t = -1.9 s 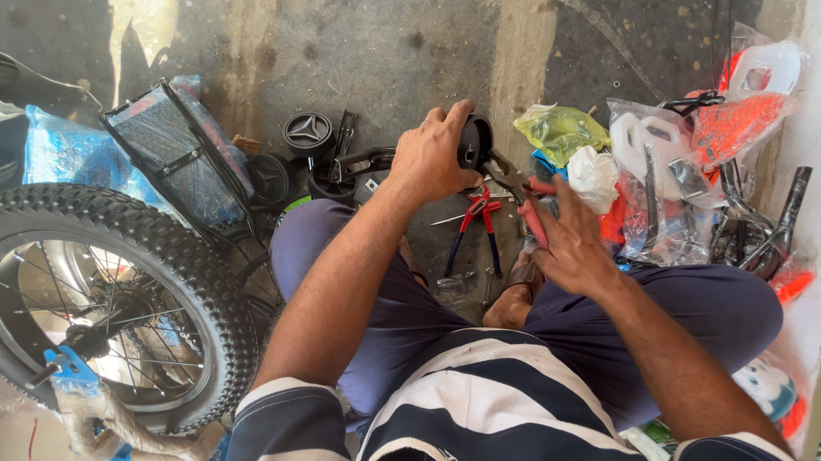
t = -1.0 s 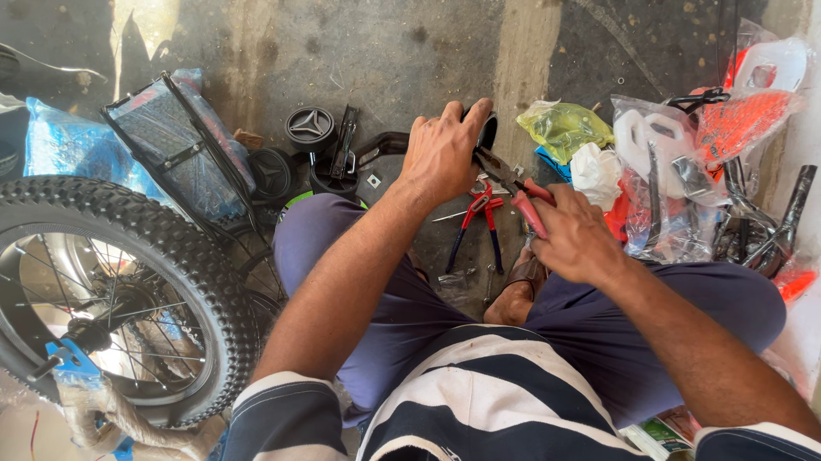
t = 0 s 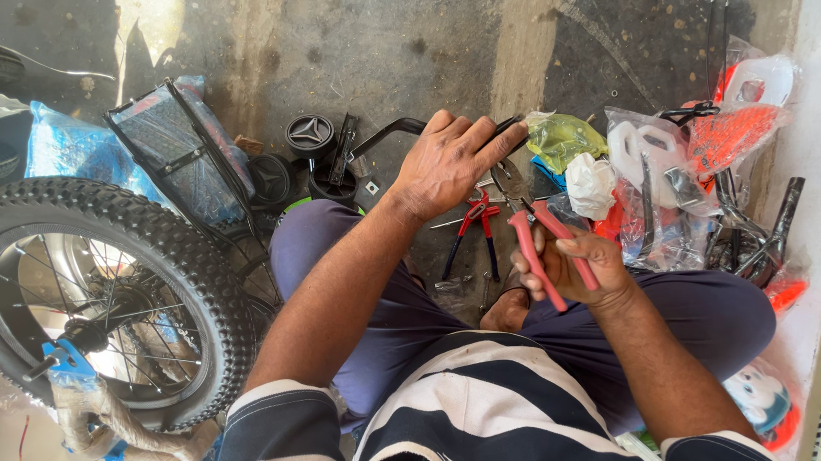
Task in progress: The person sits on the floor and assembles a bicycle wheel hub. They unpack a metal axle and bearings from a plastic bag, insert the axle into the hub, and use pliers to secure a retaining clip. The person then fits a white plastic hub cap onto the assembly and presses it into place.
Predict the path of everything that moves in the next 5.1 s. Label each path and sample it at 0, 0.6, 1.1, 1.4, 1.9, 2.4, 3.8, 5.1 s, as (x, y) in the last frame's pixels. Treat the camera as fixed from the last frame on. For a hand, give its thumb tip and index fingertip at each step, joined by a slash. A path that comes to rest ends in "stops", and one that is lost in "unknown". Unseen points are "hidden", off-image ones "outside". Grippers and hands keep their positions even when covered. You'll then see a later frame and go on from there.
black training wheel with metal bracket: (498, 136) (484, 158) (485, 158) (487, 159) (487, 160) (473, 142) (457, 107) (486, 142)
pink-handled pliers: (532, 223) (522, 224) (512, 228) (515, 223) (514, 226) (510, 248) (462, 253) (462, 253)
left hand: (479, 156)/(524, 119) (471, 178)/(493, 126) (468, 187)/(491, 123) (459, 175)/(494, 131) (461, 175)/(491, 132) (471, 162)/(464, 93) (443, 65)/(433, 69) (476, 78)/(491, 108)
right hand: (566, 241)/(539, 245) (534, 269)/(541, 258) (519, 276)/(502, 242) (531, 266)/(512, 241) (520, 277)/(504, 252) (517, 279)/(513, 258) (523, 143)/(534, 129) (524, 169)/(527, 131)

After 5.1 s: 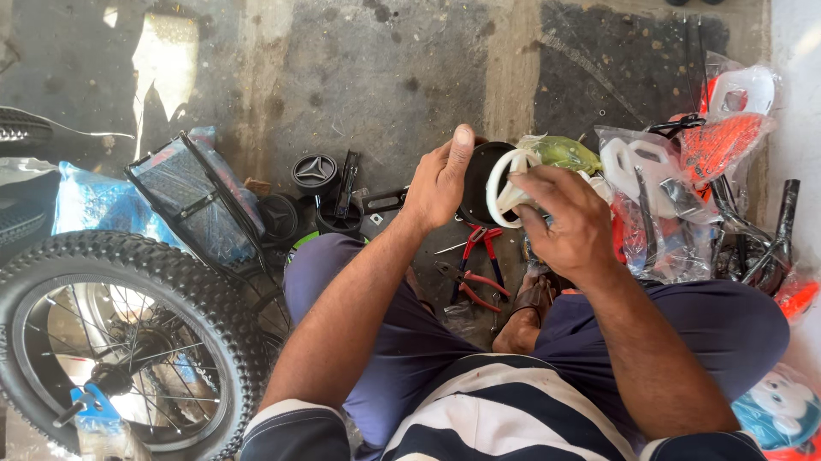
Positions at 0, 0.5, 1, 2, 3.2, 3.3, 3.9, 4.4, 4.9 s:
black training wheel with metal bracket: (480, 183) (486, 193) (488, 199) (509, 209) (512, 219) (512, 220) (490, 262) (474, 297) (461, 287)
white three-spoke hub cap: (512, 187) (495, 194) (497, 204) (507, 234) (510, 243) (510, 244) (495, 285) (479, 321) (475, 307)
left hand: (462, 129)/(483, 148) (472, 136)/(481, 158) (490, 160)/(494, 159) (523, 229)/(499, 195) (531, 253)/(505, 202) (529, 259)/(506, 206) (493, 284)/(472, 250) (491, 309)/(472, 288) (458, 292)/(447, 282)
right hand: (518, 208)/(516, 174) (507, 208)/(492, 189) (492, 216)/(508, 182) (510, 223)/(511, 186) (504, 232)/(513, 200) (512, 233)/(520, 201) (518, 280)/(511, 241) (493, 309)/(486, 271) (488, 309)/(517, 289)

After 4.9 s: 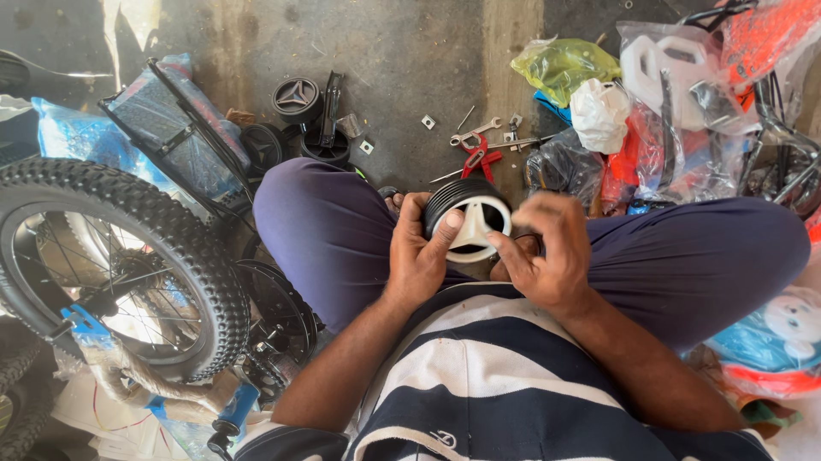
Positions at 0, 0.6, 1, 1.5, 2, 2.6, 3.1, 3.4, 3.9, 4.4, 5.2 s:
black training wheel with metal bracket: (462, 210) (483, 214) (485, 215) (478, 237) (460, 250) (459, 254) (455, 260) (456, 253) (459, 237) (464, 251) (463, 247)
white three-spoke hub cap: (473, 229) (505, 228) (502, 227) (486, 260) (466, 269) (465, 273) (464, 276) (462, 277) (466, 258) (466, 270) (467, 271)
left hand: (457, 215)/(448, 206) (462, 222)/(472, 212) (472, 233)/(479, 206) (469, 266)/(470, 241) (475, 274)/(454, 248) (483, 270)/(452, 250) (485, 284)/(446, 265) (479, 273)/(446, 253) (471, 255)/(450, 220) (483, 272)/(459, 233) (484, 275)/(461, 229)
right hand: (487, 231)/(517, 207) (510, 230)/(527, 202) (496, 231)/(512, 204) (490, 250)/(496, 189) (470, 258)/(466, 214) (471, 260)/(466, 225) (476, 269)/(461, 236) (468, 260)/(462, 223) (477, 248)/(472, 205) (478, 257)/(463, 223) (471, 260)/(467, 217)

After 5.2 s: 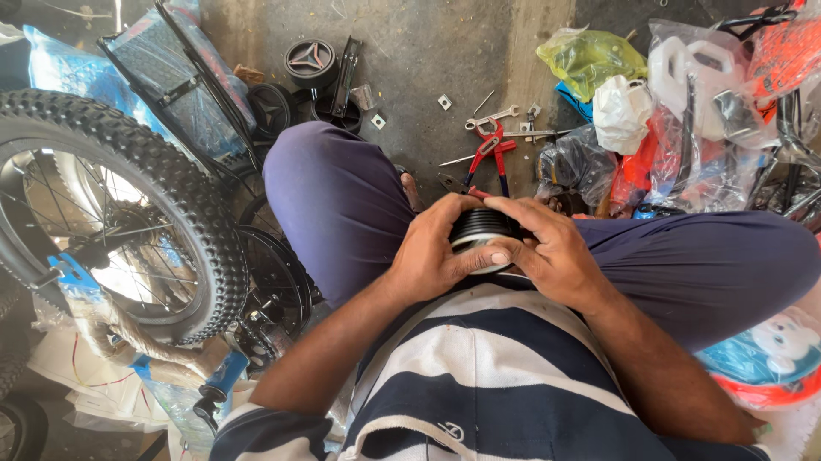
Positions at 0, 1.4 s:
black training wheel with metal bracket: (484, 229) (290, 107)
left hand: (504, 260)/(481, 210) (307, 134)/(294, 135)
right hand: (491, 243)/(490, 198) (503, 183)/(509, 166)

